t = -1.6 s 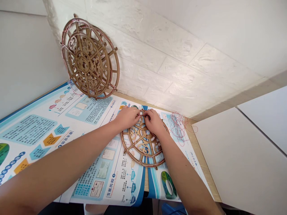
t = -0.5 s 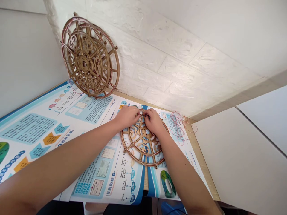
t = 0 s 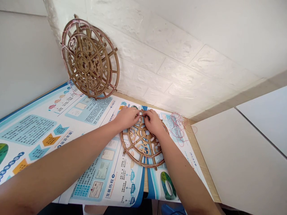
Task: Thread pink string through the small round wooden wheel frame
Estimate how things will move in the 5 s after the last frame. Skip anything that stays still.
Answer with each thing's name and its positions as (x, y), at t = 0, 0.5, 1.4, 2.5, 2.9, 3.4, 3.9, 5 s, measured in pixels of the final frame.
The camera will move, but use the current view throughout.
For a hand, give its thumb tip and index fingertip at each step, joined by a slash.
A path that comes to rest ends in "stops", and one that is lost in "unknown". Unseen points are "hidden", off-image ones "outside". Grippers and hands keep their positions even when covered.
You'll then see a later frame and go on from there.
thin pink string: (141, 115) (142, 114) (135, 125) (134, 127) (134, 127) (133, 124) (133, 117) (132, 118)
left hand: (139, 116)/(137, 119) (140, 115)/(136, 119) (134, 103)/(130, 112) stops
right hand: (147, 117)/(142, 117) (146, 117)/(142, 116) (137, 142)/(144, 140) (135, 145)/(140, 143) (135, 145)/(140, 143) (132, 138)/(138, 139) (136, 126)/(131, 125) (132, 125)/(130, 125)

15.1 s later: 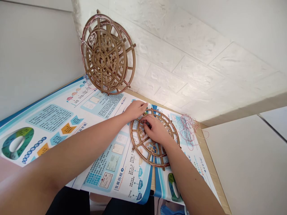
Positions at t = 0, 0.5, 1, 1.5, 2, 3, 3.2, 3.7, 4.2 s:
thin pink string: (143, 116) (143, 116) (143, 116) (155, 108) (154, 109) (165, 113) stops
right hand: (146, 124)/(141, 122) (145, 125)/(141, 123) (145, 125)/(140, 124) (163, 116)/(162, 109) (160, 120)/(155, 113) (183, 123)/(181, 123) (178, 124)/(177, 124) (174, 126)/(173, 124) (174, 127)/(171, 125)

